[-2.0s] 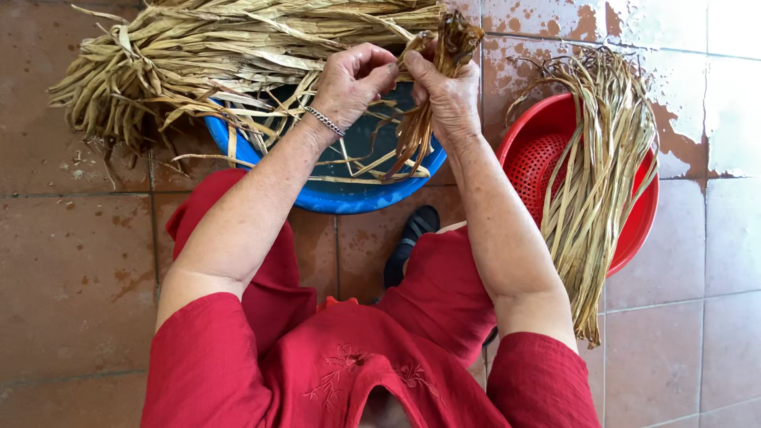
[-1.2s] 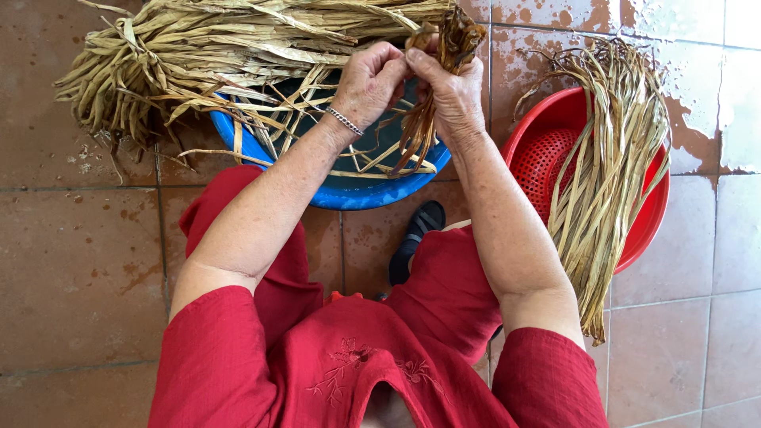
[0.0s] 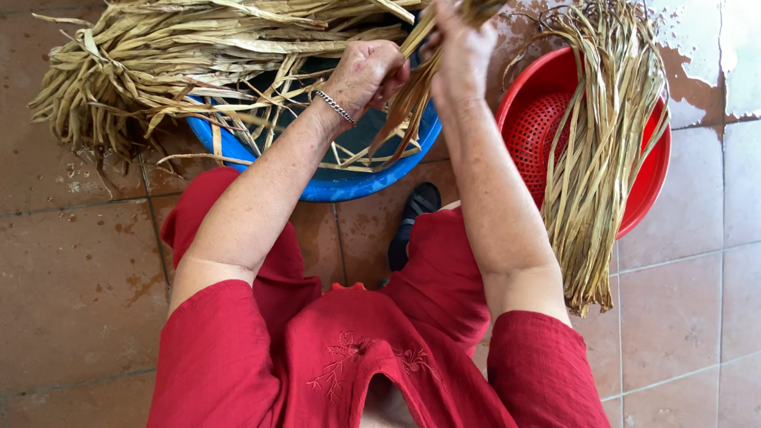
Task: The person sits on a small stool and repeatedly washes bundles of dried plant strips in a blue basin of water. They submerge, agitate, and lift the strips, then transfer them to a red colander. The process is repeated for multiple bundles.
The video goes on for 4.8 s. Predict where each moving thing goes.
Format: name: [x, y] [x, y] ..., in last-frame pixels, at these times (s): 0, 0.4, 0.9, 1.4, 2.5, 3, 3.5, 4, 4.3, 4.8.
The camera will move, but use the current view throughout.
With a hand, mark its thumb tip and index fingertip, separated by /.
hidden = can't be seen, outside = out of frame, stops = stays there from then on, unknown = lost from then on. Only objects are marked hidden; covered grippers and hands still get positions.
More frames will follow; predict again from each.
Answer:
small bunch of dried plant strips: [416, 86] [465, 85] [494, 100] [509, 86] [413, 91] [385, 123] [390, 133] [434, 119] [448, 110] [464, 103]
left hand: [400, 60]/[399, 82] [398, 100]/[392, 121] [357, 127]/[350, 143] [354, 146]/[346, 87] [328, 164]/[309, 134] [331, 117]/[329, 119] [368, 73]/[361, 80] [441, 67]/[437, 61] [452, 69]/[449, 70] [417, 121]/[418, 123]
right hand: outside/[450, 9] [549, 3]/[542, 18] [623, 45]/[630, 48] [633, 40]/[619, 40] [506, 16]/[497, 30] [420, 77]/[414, 84] [403, 77]/[396, 77] [441, 51]/[445, 55] [470, 30]/[471, 33] unknown

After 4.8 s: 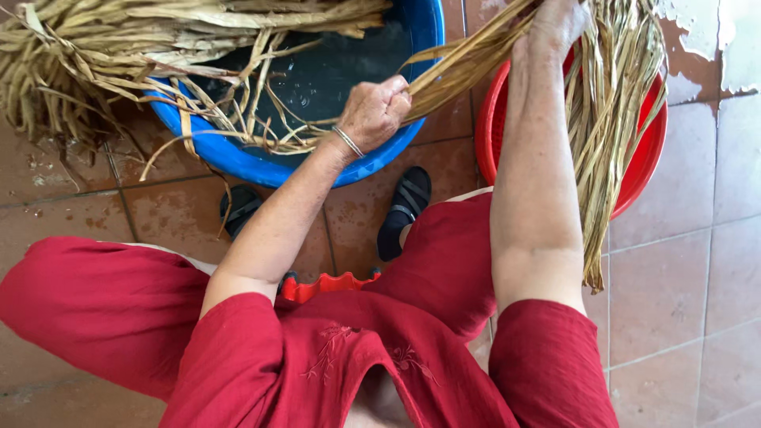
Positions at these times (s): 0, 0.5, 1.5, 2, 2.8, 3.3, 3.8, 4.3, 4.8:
small bunch of dried plant strips: [458, 69] [473, 83] [481, 102] [472, 103] [410, 76] [411, 91] [428, 102] [456, 85] [455, 104]
left hand: [401, 93]/[403, 96] [373, 137]/[375, 136] [322, 166]/[318, 167] [258, 171]/[253, 174] [288, 81]/[283, 65] [280, 81]/[277, 73] [377, 51]/[372, 52] [430, 75]/[431, 58] [473, 37]/[473, 40]

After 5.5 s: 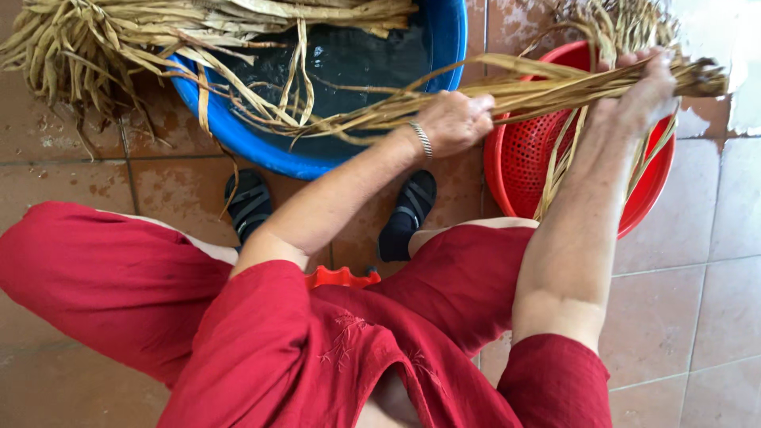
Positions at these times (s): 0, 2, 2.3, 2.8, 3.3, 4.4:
small bunch of dried plant strips: [517, 97] [504, 101] [505, 98] [484, 103] [470, 112] [468, 102]
left hand: [487, 116]/[480, 117] [321, 134]/[309, 110] [343, 122]/[362, 80] [307, 89]/[307, 80] [354, 92]/[353, 92] [481, 47]/[472, 45]
right hand: [663, 56]/[652, 51] [673, 80]/[657, 70] [609, 51]/[601, 49] [609, 35]/[600, 43] [524, 26]/[523, 36] [536, 5]/[535, 8]

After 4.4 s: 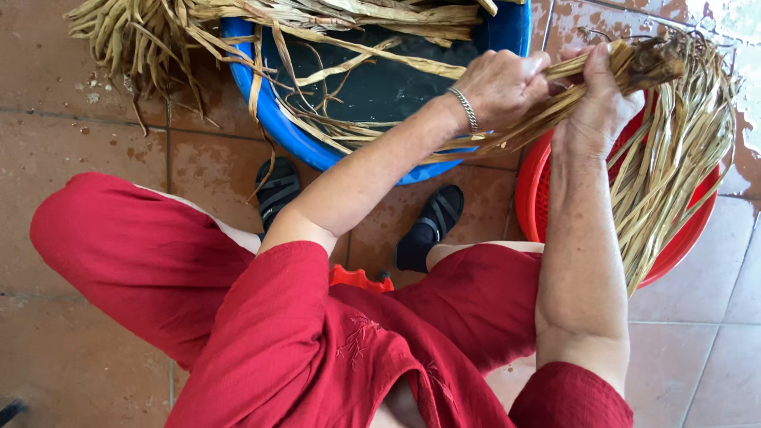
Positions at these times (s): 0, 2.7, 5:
small bunch of dried plant strips: [517, 131] [578, 137] [537, 172]
right hand: [607, 47]/[606, 49] [752, 115]/[738, 111] [664, 152]/[671, 153]

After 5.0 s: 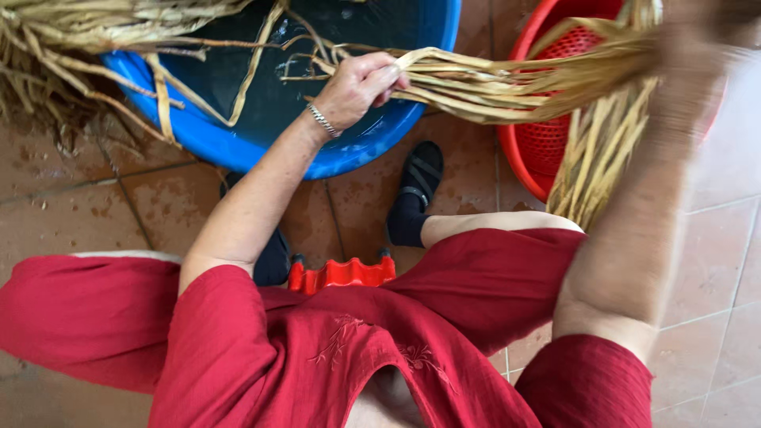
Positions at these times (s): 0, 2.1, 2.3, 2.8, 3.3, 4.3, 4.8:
small bunch of dried plant strips: [511, 89] hidden [474, 97] [475, 85] [456, 100] [489, 84] [475, 101]
large tied bundle of dried plant strips: [101, 24] [101, 24] [101, 24] [101, 24] [101, 24] outside outside
left hand: [396, 70]/[402, 87] [319, 112]/[320, 110] [275, 122]/[274, 104] [259, 74]/[248, 74] [297, 36]/[305, 33] outside unknown

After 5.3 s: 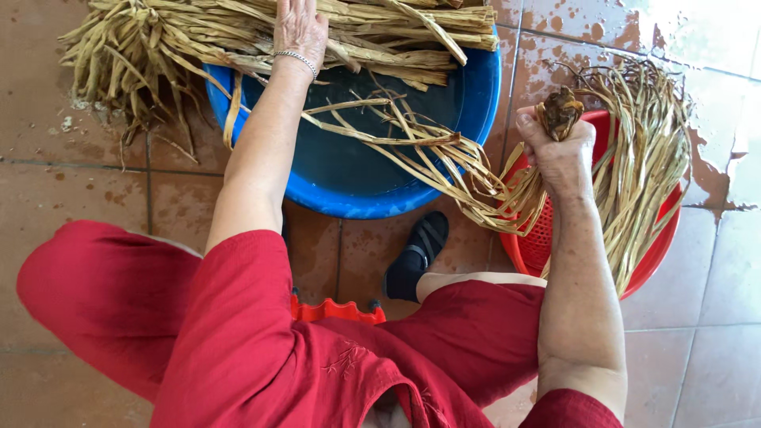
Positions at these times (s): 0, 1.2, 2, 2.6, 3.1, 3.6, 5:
small bunch of dried plant strips: [505, 202] [483, 181] [498, 192] [495, 184] [497, 177] [497, 177] [493, 170]
large tied bundle of dried plant strips: [262, 31] [273, 37] [281, 33] [289, 34] [296, 32] [284, 40] [290, 50]
left hand: [322, 16]/[319, 1] [210, 45]/[142, 24] [110, 20]/[134, 24] [133, 60]/[140, 62] [187, 41]/[190, 54] [157, 46]/[153, 42] [182, 56]/[181, 59]
right hand: [519, 120]/[522, 117] [531, 59]/[538, 62] [562, 80]/[574, 80] [562, 57]/[572, 58] [558, 53]/[570, 54] [563, 47]/[578, 50] [540, 38]/[551, 39]

